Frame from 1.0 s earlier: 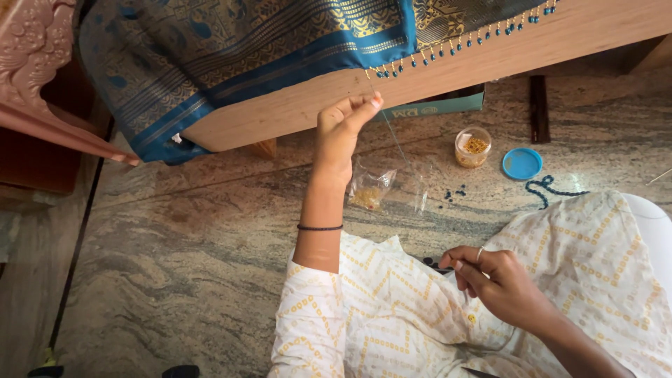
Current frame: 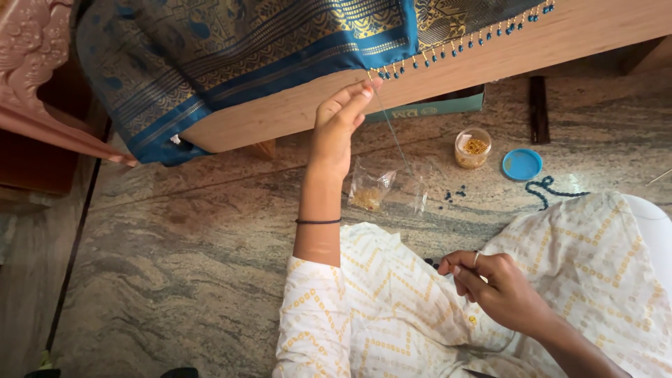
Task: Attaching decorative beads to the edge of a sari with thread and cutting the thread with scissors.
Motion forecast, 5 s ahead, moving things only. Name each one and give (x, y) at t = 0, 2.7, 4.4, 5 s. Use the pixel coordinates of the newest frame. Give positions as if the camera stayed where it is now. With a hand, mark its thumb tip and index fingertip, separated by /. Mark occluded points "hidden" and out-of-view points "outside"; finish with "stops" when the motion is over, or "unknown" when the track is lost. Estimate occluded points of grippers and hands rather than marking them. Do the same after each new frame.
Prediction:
blue and gold sari: (242, 53) (242, 53) (278, 30) (281, 20)
left hand: (368, 93)/(376, 87) (334, 107)/(348, 106) (329, 82)/(344, 78) (333, 92)/(340, 88)
right hand: (456, 270)/(444, 272) (511, 288)/(522, 285) (569, 309)/(578, 305) (557, 27)/(547, 23)

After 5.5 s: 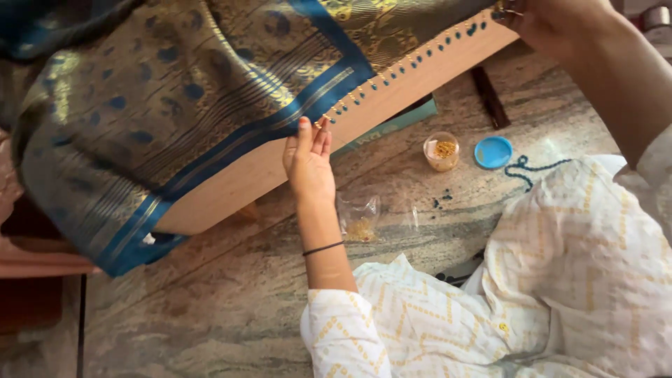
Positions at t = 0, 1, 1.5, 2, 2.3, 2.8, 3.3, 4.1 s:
blue thread: hidden (370, 160) (362, 175) (356, 170) (356, 171) (355, 171) (354, 171) (350, 175)
left hand: (302, 122)/(306, 119) (293, 117)/(298, 111) (297, 128)/(308, 122) (314, 128)/(319, 127) (310, 127)/(312, 125) (303, 126)/(307, 124) (282, 139)/(285, 141) (307, 142)/(310, 141)

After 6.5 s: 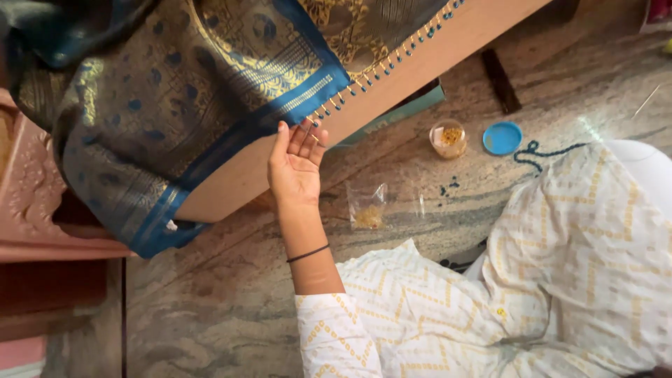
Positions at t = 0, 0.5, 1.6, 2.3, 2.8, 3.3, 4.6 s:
large black-handled scissors: hidden hidden (431, 138) (415, 132) (500, 180) hidden hidden
blue thread: hidden (336, 157) (332, 154) (340, 159) (348, 160) (329, 142) (343, 170)
left hand: (279, 128)/(297, 126) (292, 125)/(297, 124) (288, 131)/(298, 131) (293, 137)/(302, 137) (294, 136)/(304, 135) (335, 156)/(343, 149) (294, 140)/(304, 127)

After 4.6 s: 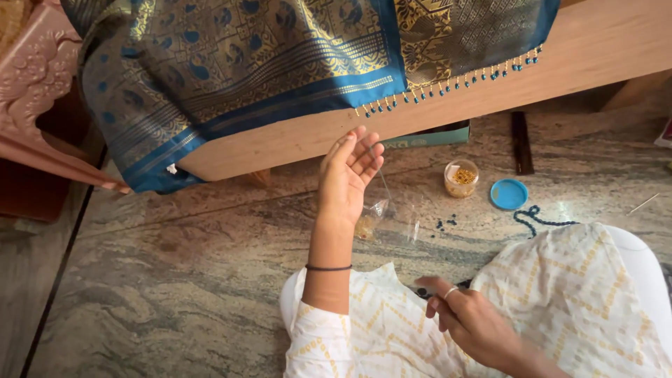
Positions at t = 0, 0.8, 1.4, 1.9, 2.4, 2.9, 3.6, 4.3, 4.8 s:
sewing needle: hidden hidden hidden (421, 303) (417, 298) (415, 294) (449, 297) (488, 301) (467, 294)
blue thread: (382, 181) (411, 168) (373, 184) (394, 189) (368, 185) (367, 189) (394, 174) (410, 176) (402, 177)
left hand: (350, 138)/(362, 131) (381, 118)/(378, 117) (344, 120)/(359, 119) (332, 135)/(369, 131) (310, 139)/(336, 125) (341, 144)/(348, 141) (429, 227)/(432, 226) (471, 286)/(474, 286) (434, 299)/(434, 296)
right hand: (437, 302)/(417, 281) (446, 290)/(446, 284) (440, 333)/(441, 325) (437, 308)/(428, 296) (431, 317)/(422, 307) (428, 329)/(417, 317) (457, 316)/(456, 311) (504, 298)/(504, 291) (464, 296)/(446, 280)

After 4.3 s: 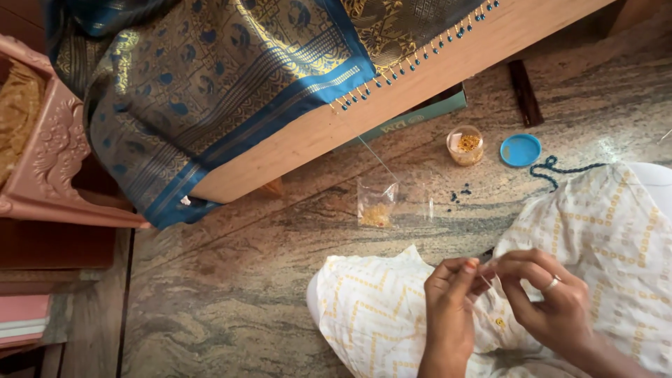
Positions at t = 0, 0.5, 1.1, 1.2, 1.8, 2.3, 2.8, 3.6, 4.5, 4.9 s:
sewing needle: (486, 279) (460, 276) (425, 273) (430, 259) (456, 185) (476, 129) (469, 136) (465, 136) hidden hidden
blue thread: (384, 166) (372, 171) (405, 180) (410, 183) (404, 150) (399, 126) (385, 139) (390, 132) (395, 117) (397, 130)
left hand: (469, 265)/(474, 264) (431, 286)/(432, 282) (421, 280)/(423, 272) (425, 278)/(429, 267) (442, 235)/(437, 238) (433, 212)/(429, 207) (429, 221)/(429, 223) outside/(453, 374) (423, 216)/(426, 211) (450, 191)/(457, 182)
right hand: (503, 272)/(500, 267) (456, 280)/(435, 266) (437, 277)/(433, 269) (435, 280)/(433, 269) (479, 193)/(475, 189) (493, 142)/(496, 140) (496, 140)/(496, 141) (486, 136)/(491, 131) (513, 115)/(514, 113) (441, 190)/(438, 190)

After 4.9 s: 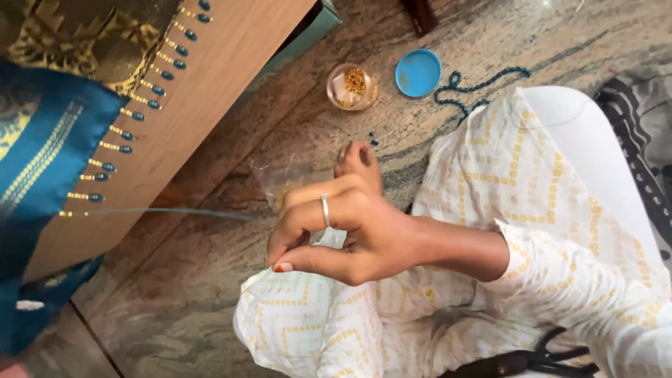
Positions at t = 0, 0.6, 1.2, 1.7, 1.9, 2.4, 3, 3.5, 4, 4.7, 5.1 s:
sewing needle: hidden (263, 259) (272, 254) (269, 254) (266, 255) (263, 273) (259, 288) (280, 281) (288, 278) (271, 268) (267, 272)
blue thread: (184, 211) (197, 180) (197, 203) (192, 211) (192, 196) (235, 152) (220, 195) (254, 236) (247, 233) (217, 203) (210, 212)
dark blue oval bead: hidden hidden hidden hidden hidden hidden hidden (263, 282) (276, 277) (279, 267) (274, 272)
left hand: (369, 140)/(373, 126) (398, 117)/(406, 87) (407, 86)/(401, 84) (412, 86)/(411, 85) (414, 87)/(412, 87) (328, 186)/(337, 168) (239, 279)/(241, 268) (245, 285)/(249, 269) (256, 279)/(263, 264) (249, 280)/(256, 266) (250, 278)/(257, 265)
right hand: (283, 269)/(283, 261) (292, 248)/(290, 242) (294, 250)/(293, 243) (294, 246)/(289, 240) (295, 247)/(291, 241) (294, 220)/(292, 213) (279, 290)/(280, 284) (293, 280)/(300, 279) (302, 276)/(306, 276) (289, 271)/(296, 267) (284, 275)/(291, 271)

